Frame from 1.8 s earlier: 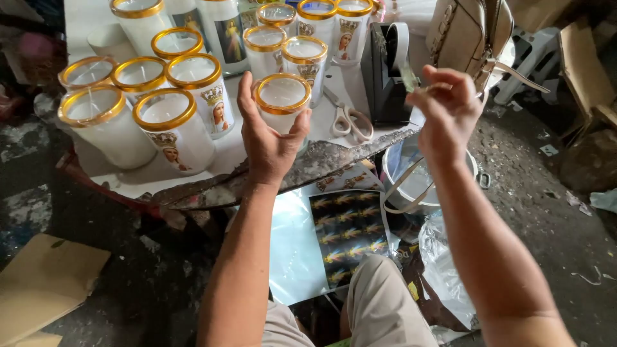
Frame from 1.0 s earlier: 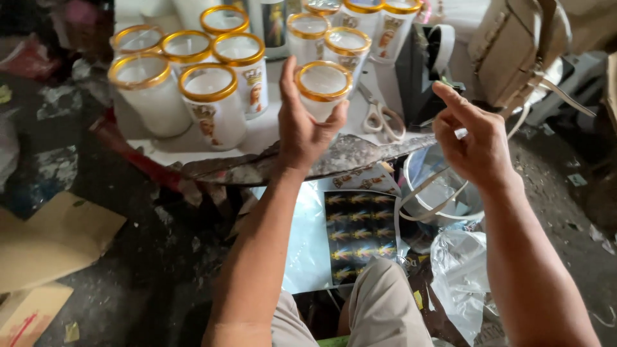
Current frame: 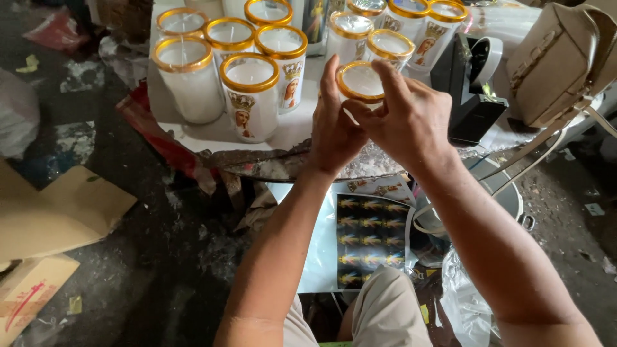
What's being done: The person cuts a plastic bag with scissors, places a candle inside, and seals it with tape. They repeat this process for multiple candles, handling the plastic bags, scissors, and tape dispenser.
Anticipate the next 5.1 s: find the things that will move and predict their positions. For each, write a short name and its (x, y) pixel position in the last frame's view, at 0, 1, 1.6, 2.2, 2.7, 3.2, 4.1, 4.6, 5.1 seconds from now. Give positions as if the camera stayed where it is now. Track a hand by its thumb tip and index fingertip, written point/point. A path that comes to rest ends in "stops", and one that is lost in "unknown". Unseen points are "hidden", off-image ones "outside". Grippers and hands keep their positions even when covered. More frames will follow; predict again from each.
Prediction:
plastic-wrapped white candle with gold rim: (362, 94) (366, 107) (356, 82) (361, 76) stops
gold-rimmed candle with Virgin Mary label: (405, 20) (405, 20) (405, 20) (405, 20) (406, 14) outside (388, 244) (429, 282) (363, 107)
left hand: (383, 108)/(335, 59) (379, 124)/(340, 55) (355, 93)/(329, 73) (356, 105)/(350, 101) (366, 111)/(354, 97) (382, 118)/(360, 87) (397, 275)/(376, 214) (423, 297)/(416, 245) (384, 141)/(351, 91)
right hand: (344, 102)/(372, 67) (398, 93)/(404, 58) (354, 126)/(374, 100) (433, 43)/(435, 22) (406, 28)/(410, 15) outside (427, 285)/(441, 250) (483, 343)/(494, 289) (414, 301)/(415, 277)

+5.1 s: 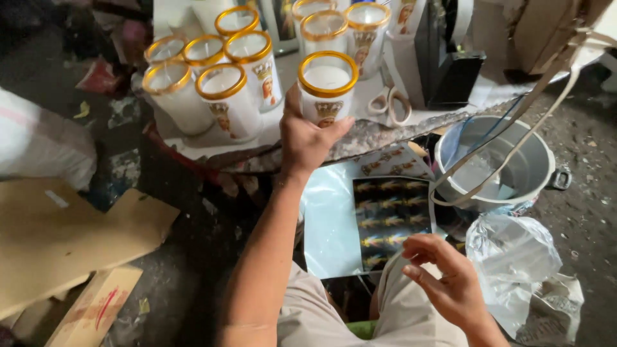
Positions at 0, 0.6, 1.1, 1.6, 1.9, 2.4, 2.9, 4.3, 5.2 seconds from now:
gold-rimmed candle with Virgin Mary label: (327, 92) (312, 93) (318, 92) (329, 95) (334, 95) (331, 94) (334, 85) (323, 105) (323, 105)
clear plastic bag: hidden hidden hidden hidden (466, 184) (468, 185) (481, 174) (361, 246) (339, 237)
left hand: (351, 119)/(312, 79) (337, 112)/(295, 82) (338, 114)/(310, 90) (346, 112)/(332, 89) (352, 114)/(335, 80) (350, 117)/(329, 83) (355, 110)/(329, 76) (346, 242)/(347, 208) (317, 213)/(320, 207)
right hand: (405, 266)/(405, 244) (386, 245)/(387, 230) (459, 217)/(461, 210) (484, 177)/(483, 178) (475, 185)/(472, 187) (476, 187)/(475, 189) (502, 166)/(502, 164) (383, 277)/(380, 254) (383, 165)/(388, 157)

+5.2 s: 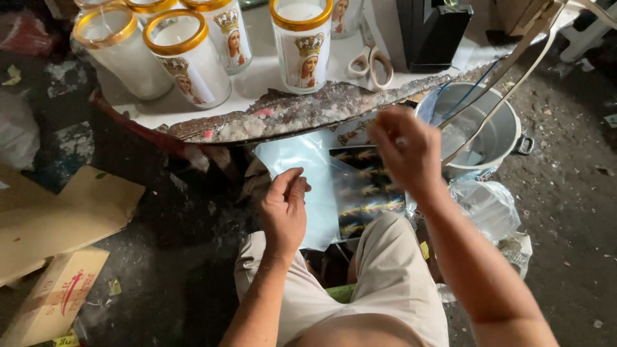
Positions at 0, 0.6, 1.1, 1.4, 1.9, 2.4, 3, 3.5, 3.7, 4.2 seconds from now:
white-handled scissors: (370, 58) (401, 77) (383, 165) (364, 167) (380, 194) (371, 209) (366, 206) stops
clear plastic bag: (323, 202) (283, 218) (300, 219) (305, 214) (286, 194) (291, 194) (283, 195) (278, 198) (281, 198) (283, 203)
left hand: (300, 179)/(303, 173) (264, 171)/(272, 176) (293, 166)/(297, 169) (309, 177)/(304, 175) (291, 148)/(291, 150) (294, 139)/(291, 139) (292, 144)/(287, 143) (288, 148)/(287, 146) (291, 154)/(292, 152) (294, 157)/(301, 147)
right hand: (368, 126)/(373, 117) (397, 112)/(405, 71) (378, 195)/(375, 160) (354, 199)/(361, 163) (377, 232)/(370, 194) (375, 246)/(361, 204) (374, 243)/(362, 204) (368, 243)/(357, 203) stops

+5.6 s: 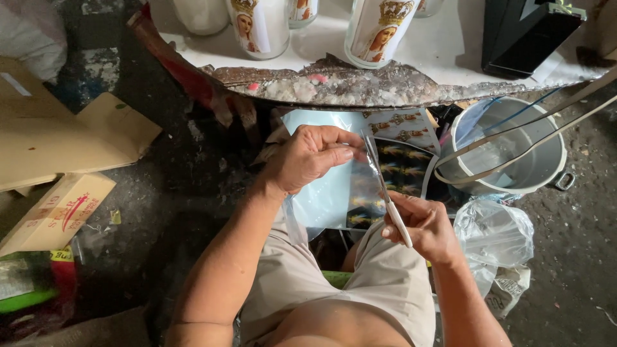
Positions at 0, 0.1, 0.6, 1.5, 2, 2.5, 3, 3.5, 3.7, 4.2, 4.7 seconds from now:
white-handled scissors: (387, 196) (388, 196) (389, 196) (418, 185) (475, 128) (366, 154) (388, 149) (362, 218) (363, 221) (370, 218) (377, 210)
clear plastic bag: (330, 187) (330, 187) (336, 197) (334, 206) (374, 179) (344, 193) (351, 186) (326, 184) (326, 185) (336, 175) (348, 170)
left hand: (354, 154)/(365, 142) (355, 158)/(367, 145) (360, 166)/(370, 155) (362, 175)/(378, 165) (318, 179)/(327, 174) (332, 177)/(336, 178) (329, 163)/(335, 163) (323, 166)/(318, 173) (320, 168)/(313, 176) (336, 165)/(324, 172) (353, 183)/(341, 189)
right hand: (379, 235)/(382, 194) (378, 234)/(382, 193) (384, 234)/(387, 194) (411, 218)/(413, 177) (439, 143)/(461, 124) (351, 186)/(368, 147) (370, 173)/(388, 146) (358, 243)/(352, 228) (361, 241)/(353, 234) (391, 227)/(347, 225) (400, 214)/(360, 213)

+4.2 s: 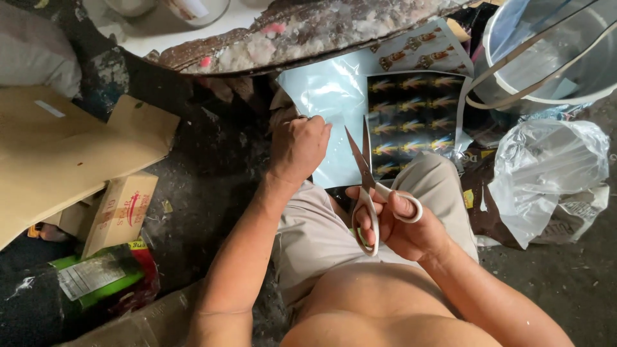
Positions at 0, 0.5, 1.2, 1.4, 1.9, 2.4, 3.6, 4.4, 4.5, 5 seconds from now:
white-handled scissors: (371, 186) (386, 169) (388, 171) (390, 172) outside outside hidden hidden hidden hidden
clear plastic bag: (333, 140) (345, 131) (351, 129) (354, 130) (334, 155) (328, 183) (380, 167) (366, 182) (365, 182) (380, 161)
left hand: (329, 128)/(318, 140) (353, 145)/(341, 154) (356, 153)/(352, 161) (351, 160)/(349, 166) (331, 166)/(335, 171) (317, 173)/(314, 181) (354, 181)/(353, 191) (349, 169)/(348, 168) (344, 171)/(348, 177) (344, 164)/(358, 168)
right hand: (394, 193)/(349, 196) (411, 171)/(365, 177) (414, 173)/(370, 179) (409, 175)/(378, 191) (576, 35)/outside outside (398, 171)/(400, 161) (382, 184)/(386, 171) stops

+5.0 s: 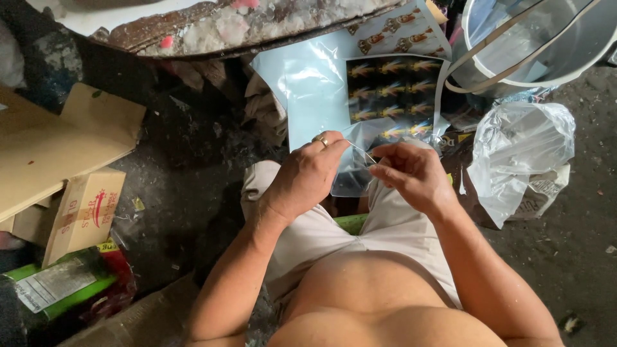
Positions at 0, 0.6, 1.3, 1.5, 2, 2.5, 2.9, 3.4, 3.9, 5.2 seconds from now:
clear plastic bag: (366, 149) (417, 98) hidden outside outside outside hidden hidden outside outside
left hand: (330, 155)/(344, 158) (340, 125)/(364, 133) unknown
right hand: (371, 172)/(374, 156) (407, 167)/(412, 161) outside outside outside outside outside outside outside (370, 178)/(356, 95)

